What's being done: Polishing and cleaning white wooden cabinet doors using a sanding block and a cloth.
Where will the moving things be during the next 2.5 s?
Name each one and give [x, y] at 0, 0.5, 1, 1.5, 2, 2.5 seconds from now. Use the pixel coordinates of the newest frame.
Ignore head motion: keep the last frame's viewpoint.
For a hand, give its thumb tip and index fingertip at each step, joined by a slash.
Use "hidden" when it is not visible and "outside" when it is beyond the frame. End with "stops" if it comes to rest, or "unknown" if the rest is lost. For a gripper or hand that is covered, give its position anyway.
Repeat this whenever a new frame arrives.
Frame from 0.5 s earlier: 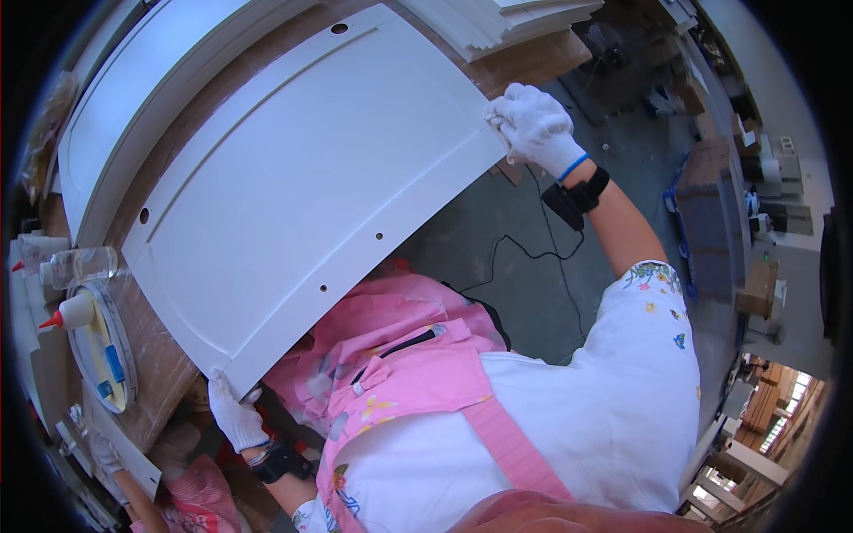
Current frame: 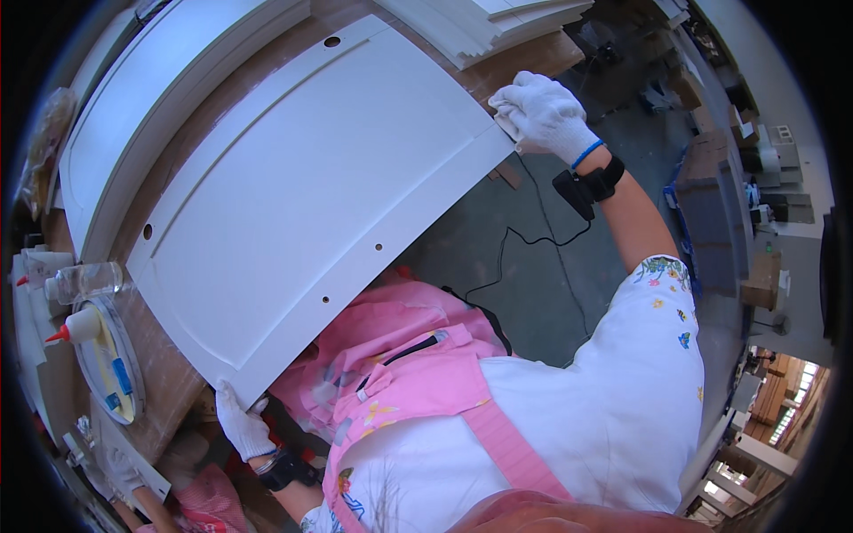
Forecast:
white wooden cabinet door: [317, 200] [312, 204] [300, 222] [309, 236] stops
white cleaning cloth: [509, 123] [494, 132] [463, 97] [387, 69] [395, 69] [385, 66]
left hand: [217, 382]/[226, 375] [221, 382]/[230, 372] [218, 393]/[232, 386] [227, 407]/[236, 398] stops
right hand: [506, 110]/[502, 100] [482, 111]/[480, 105] [437, 61]/[434, 57] [356, 46]/[362, 40] [375, 54]/[379, 51] [352, 41]/[354, 36]

